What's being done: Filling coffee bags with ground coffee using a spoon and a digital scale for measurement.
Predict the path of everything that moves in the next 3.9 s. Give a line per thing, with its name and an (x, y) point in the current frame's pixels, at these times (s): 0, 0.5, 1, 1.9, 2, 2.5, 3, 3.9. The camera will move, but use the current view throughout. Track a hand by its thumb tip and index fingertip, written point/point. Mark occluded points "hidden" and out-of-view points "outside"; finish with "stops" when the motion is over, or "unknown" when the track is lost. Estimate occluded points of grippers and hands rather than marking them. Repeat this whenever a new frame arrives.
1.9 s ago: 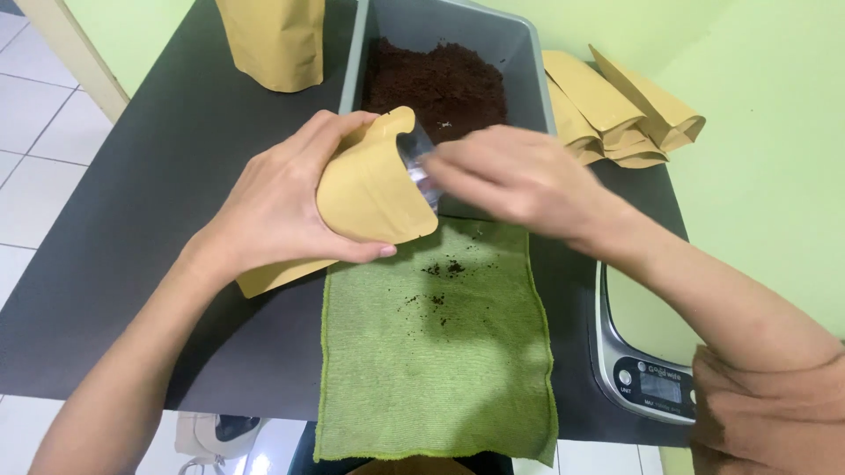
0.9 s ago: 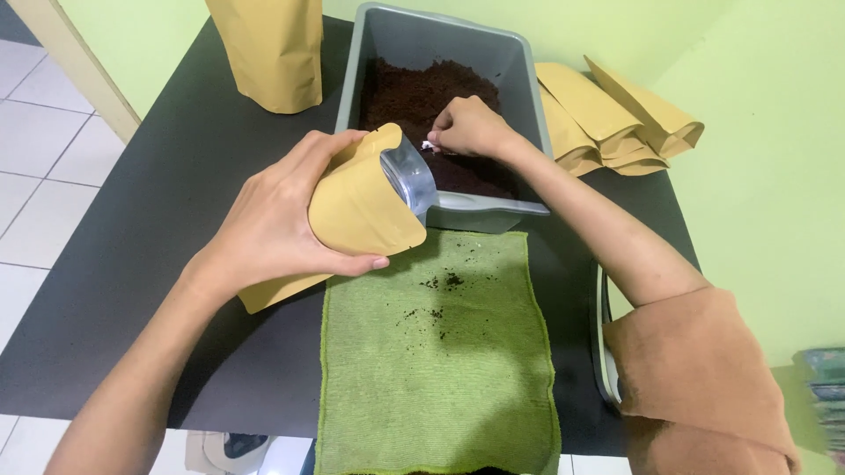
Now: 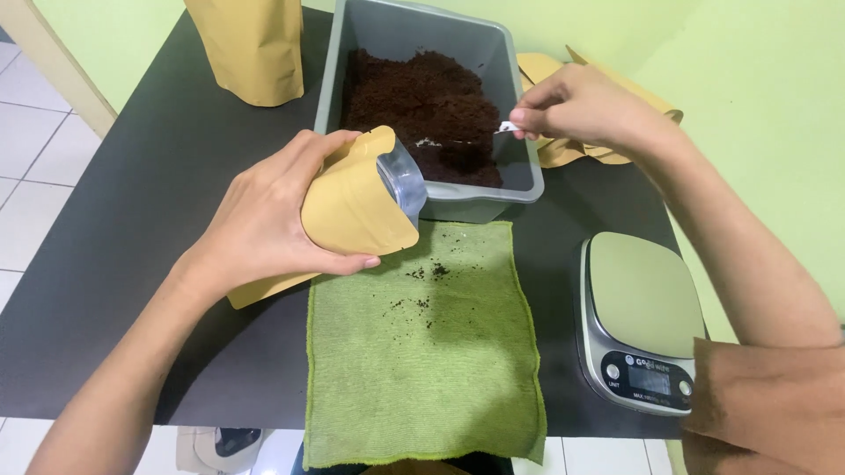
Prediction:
open kraft coffee pouch with foil lining: (333, 218) (338, 221) (335, 220) (320, 202) stops
white plastic spoon: (506, 127) (506, 165) (479, 128) (453, 93) (447, 99) (417, 131) (463, 119) (491, 127)
left hand: (371, 268)/(354, 143) (373, 272)/(360, 146) (376, 270)/(360, 143) (363, 247)/(337, 124) stops
right hand: (510, 117)/(517, 144) (509, 155)/(519, 180) (401, 186)/(404, 178) (467, 86)/(473, 90) (457, 93)/(457, 94) (420, 123)/(425, 138) (470, 109)/(472, 128) (496, 118)/(496, 133)

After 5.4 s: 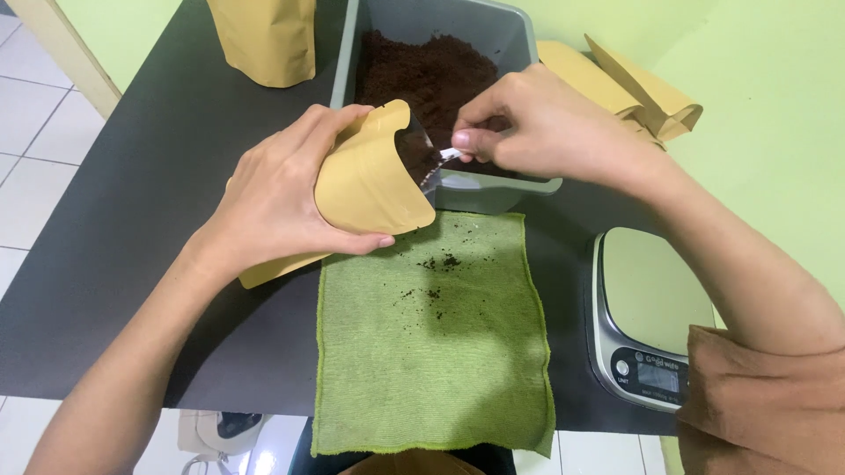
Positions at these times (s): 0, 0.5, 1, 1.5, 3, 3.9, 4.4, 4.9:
open kraft coffee pouch with foil lining: (343, 194) (339, 190) (282, 136) (300, 157) (335, 173) (307, 152) (313, 178) (330, 180)
white plastic spoon: (452, 154) (451, 157) (501, 72) (426, 107) (504, 155) (514, 46) (419, 71) (469, 89)
left hand: (388, 246)/(367, 115) (384, 242)/(362, 111) (303, 174)/(282, 89) (335, 204)/(298, 77) (396, 223)/(364, 109) (354, 176)/(286, 50) (304, 205)/(322, 117) (337, 223)/(332, 123)
right hand: (458, 139)/(469, 168) (483, 153)/(475, 160) (512, 64)/(518, 73) (428, 106)/(430, 112) (513, 141)/(520, 167) (539, 43)/(544, 57) (424, 72)/(424, 70) (504, 83)/(489, 89)

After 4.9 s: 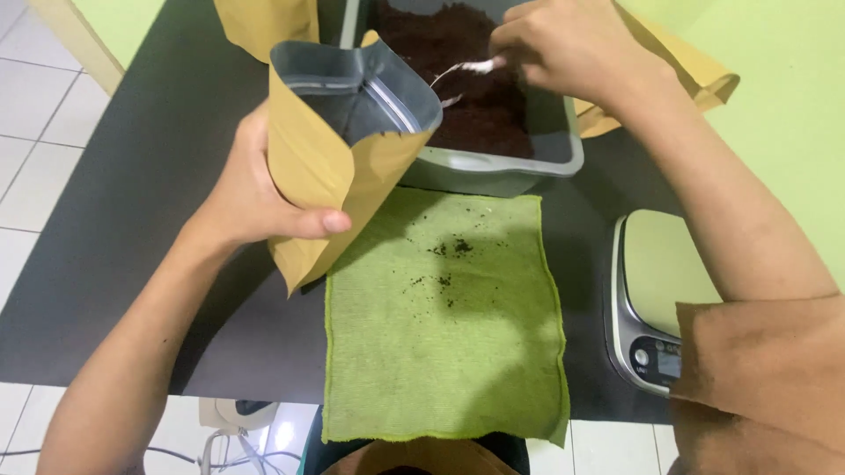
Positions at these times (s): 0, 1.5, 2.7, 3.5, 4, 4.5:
open kraft coffee pouch with foil lining: (338, 169) (338, 163) (326, 151) (340, 156) (338, 156) (331, 157)
white plastic spoon: (486, 65) (504, 73) (502, 84) (566, 96) (494, 127) (429, 126)
left hand: (346, 215)/(339, 106) (369, 207)/(347, 74) (385, 192)/(341, 59) (406, 198)/(365, 81) (410, 201)/(366, 82) (403, 199)/(356, 75)
right hand: (524, 56)/(508, 64) (530, 77)/(528, 80) (509, 75)/(512, 98) (578, 80)/(579, 110) (502, 111)/(511, 140) (453, 106)/(449, 110)

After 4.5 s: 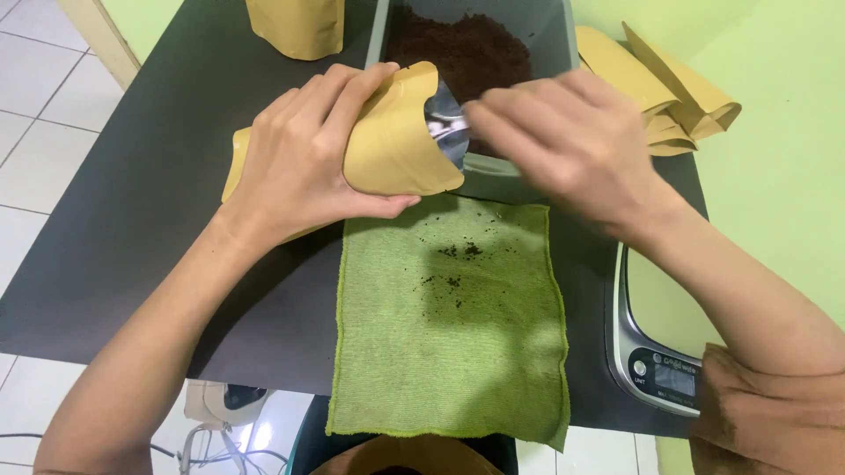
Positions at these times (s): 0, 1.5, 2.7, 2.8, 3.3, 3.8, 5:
open kraft coffee pouch with foil lining: (357, 148) (337, 139) (361, 149) (360, 150) (363, 154) (361, 155) (355, 153)
white plastic spoon: (456, 125) (503, 58) (540, 96) (551, 98) (566, 117) (468, 134) (483, 69)
left hand: (420, 195)/(389, 71) (355, 185)/(342, 62) (398, 196)/(381, 70) (407, 198)/(391, 78) (415, 198)/(397, 85) (419, 202)/(398, 86) (348, 183)/(348, 85)
right hand: (480, 108)/(476, 112) (511, 55)/(523, 55) (545, 84)/(545, 105) (559, 86)/(561, 109) (567, 102)/(575, 130) (473, 120)/(488, 150) (491, 64)/(502, 63)

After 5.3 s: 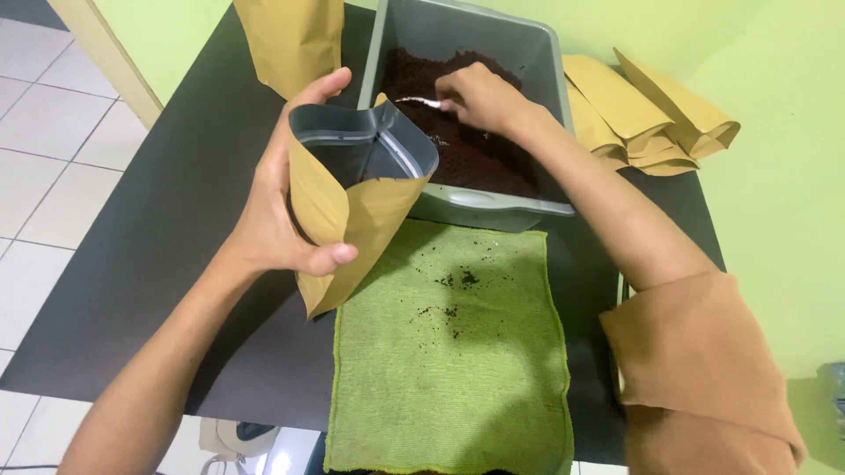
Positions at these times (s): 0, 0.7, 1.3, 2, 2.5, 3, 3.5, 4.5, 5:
open kraft coffee pouch with foil lining: (354, 208) (347, 208) (354, 191) (358, 181) (358, 185) (349, 194) (341, 201) (329, 189) (328, 179)
white plastic spoon: (434, 103) (470, 106) (452, 140) (482, 134) (550, 128) (536, 161) (443, 160) (455, 124) (473, 120)
left hand: (351, 246)/(338, 87) (354, 242)/(349, 100) (385, 232)/(373, 100) (395, 210)/(371, 95) (403, 210)/(374, 107) (427, 220)/(383, 123) (430, 233)/(386, 127) (339, 196)/(315, 117) (366, 196)/(310, 80)
right hand: (446, 108)/(449, 111) (502, 103)/(488, 108) (456, 131)/(461, 147) (485, 123)/(491, 145) (555, 119)/(563, 143) (540, 149)/(556, 177) (464, 147)/(483, 157) (456, 116)/(464, 132) (480, 111)/(482, 131)

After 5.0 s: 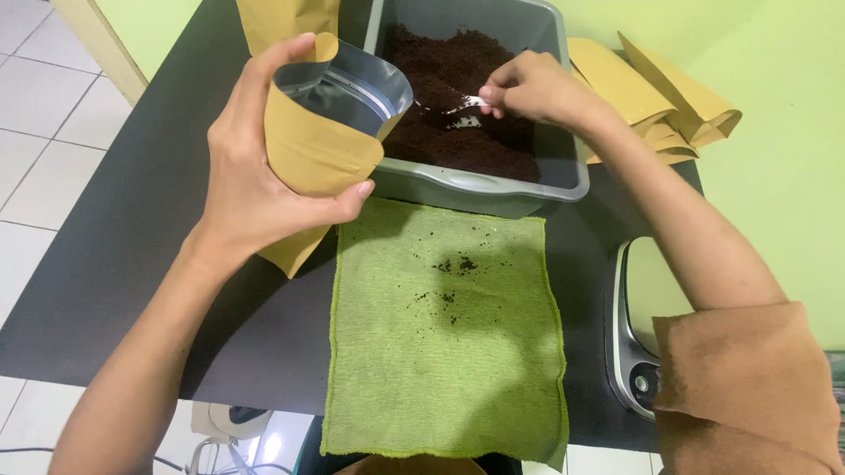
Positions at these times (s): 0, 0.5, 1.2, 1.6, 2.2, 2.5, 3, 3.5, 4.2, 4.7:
open kraft coffee pouch with foil lining: (323, 158) (359, 176) (349, 177) (323, 157) (465, 317) (496, 309) (511, 337) outside (562, 400) (780, 276)
white plastic spoon: (474, 102) (571, 94) (434, 128) (568, 90) (556, 167) stops
left hand: (364, 177)/(305, 49) (410, 205)/(369, 83) (408, 205)/(354, 83) (374, 176)/(302, 41) (544, 356)/(403, 243) (440, 326)/(448, 266) (441, 369)/(447, 364) (487, 456)/(492, 443) (419, 389)/(437, 382) (639, 295)/(660, 285)
right hand: (481, 92)/(483, 114) (579, 84)/(600, 123) (446, 117)/(470, 113) (589, 82)/(599, 102) (580, 363)/(542, 346) (506, 381)/(521, 382) (550, 372)/(537, 379) (591, 405)/(574, 392) (548, 357)/(537, 378) (740, 335)/(724, 344)

